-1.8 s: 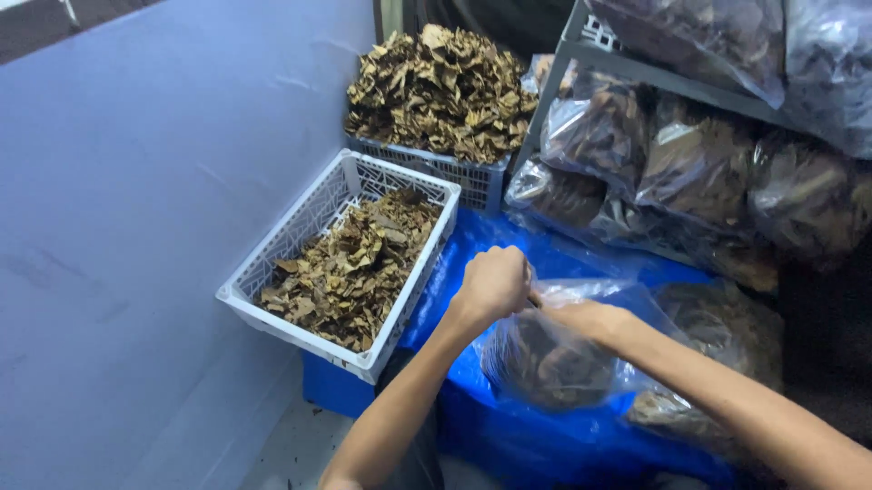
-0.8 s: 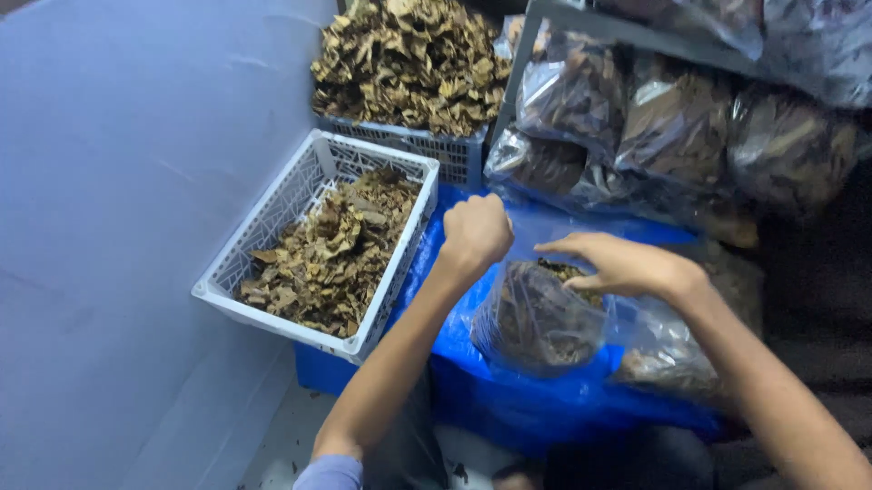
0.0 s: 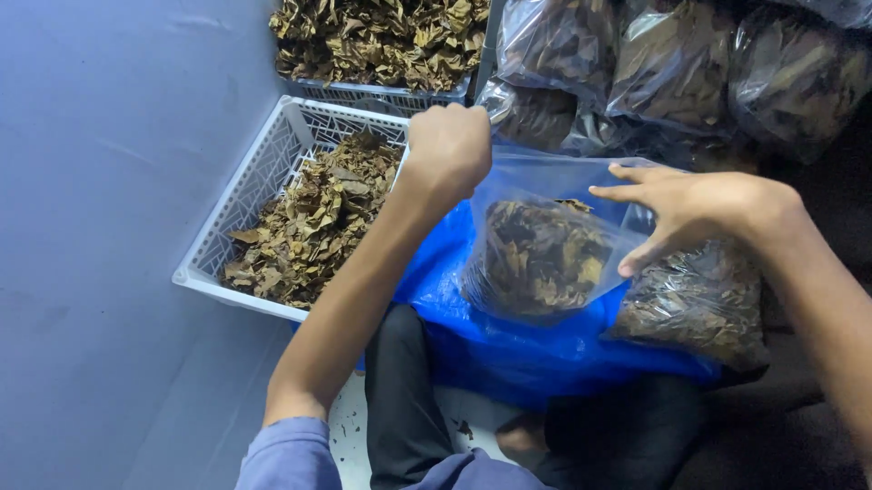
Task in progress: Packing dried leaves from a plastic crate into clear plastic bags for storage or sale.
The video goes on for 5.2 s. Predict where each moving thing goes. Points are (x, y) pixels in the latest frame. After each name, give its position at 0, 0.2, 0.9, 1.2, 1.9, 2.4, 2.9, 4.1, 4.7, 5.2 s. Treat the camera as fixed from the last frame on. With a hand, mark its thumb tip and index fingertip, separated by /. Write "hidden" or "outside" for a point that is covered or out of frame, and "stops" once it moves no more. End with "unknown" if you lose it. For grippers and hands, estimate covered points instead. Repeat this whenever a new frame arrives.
open clear plastic bag partly filled with dried leaves: (545, 242) (525, 242) (519, 247) (513, 246) (515, 259) (498, 251) (490, 238) (534, 242) (537, 244) (556, 247)
left hand: (469, 148)/(465, 162) (476, 130)/(466, 153) (466, 157)/(465, 151) (468, 167)/(465, 156) (488, 155)/(479, 174) (484, 135)/(472, 145) (445, 136)/(451, 152) (506, 160)/(464, 167) (452, 175)/(448, 173) (491, 151)/(486, 150)
right hand: (632, 280)/(596, 193) (614, 265)/(582, 193) (564, 237)/(548, 215) (541, 277)/(534, 264) (561, 295)/(558, 294) (544, 195)/(537, 186) (527, 270)/(532, 244) (623, 212)/(616, 203) (664, 214)/(638, 214) (691, 206)/(668, 202)

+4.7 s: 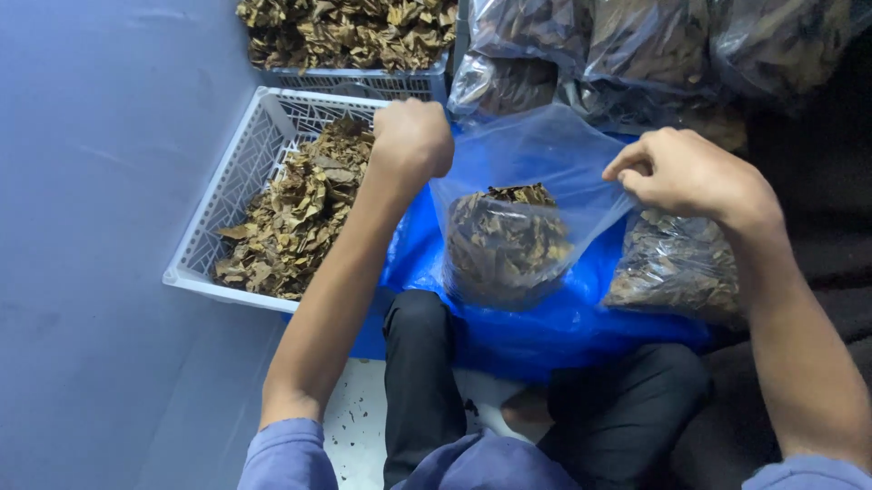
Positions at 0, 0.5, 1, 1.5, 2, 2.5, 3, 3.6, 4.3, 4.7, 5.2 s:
open clear plastic bag partly filled with dried leaves: (515, 220) (537, 222) (538, 222) (534, 230) (537, 200) (529, 203) (520, 220) (516, 232) (505, 244) (484, 237) (484, 237)
left hand: (423, 156)/(420, 155) (465, 128)/(460, 128) (484, 116)/(467, 128) (482, 157)/(459, 142) (475, 121)/(458, 110) (461, 128)/(445, 112) (465, 132)/(443, 150) (464, 145)/(436, 157) (453, 170)/(446, 181) (351, 210)/(360, 194) (251, 275)/(263, 258)
right hand: (640, 180)/(615, 182) (671, 169)/(648, 167) (645, 149)/(642, 163) (619, 185)/(623, 178) (655, 146)/(639, 137) (643, 132)/(626, 128) (593, 194)/(594, 176) (569, 202)/(561, 176) (396, 296)/(377, 266) (381, 289)/(375, 261) (307, 253)/(314, 210)

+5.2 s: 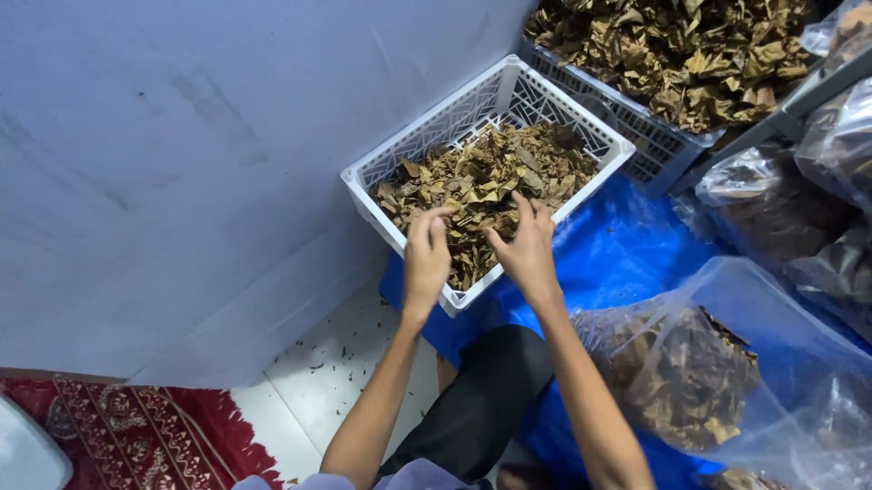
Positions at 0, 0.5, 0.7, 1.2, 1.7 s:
left hand: (437, 219)/(452, 209) (453, 206)/(444, 193) (454, 196)/(448, 187) (433, 179)/(422, 166) (433, 187)/(438, 187)
right hand: (487, 228)/(516, 192) (482, 229)/(491, 180) (478, 219)/(484, 173) (470, 202)/(491, 168) (450, 201)/(467, 171)

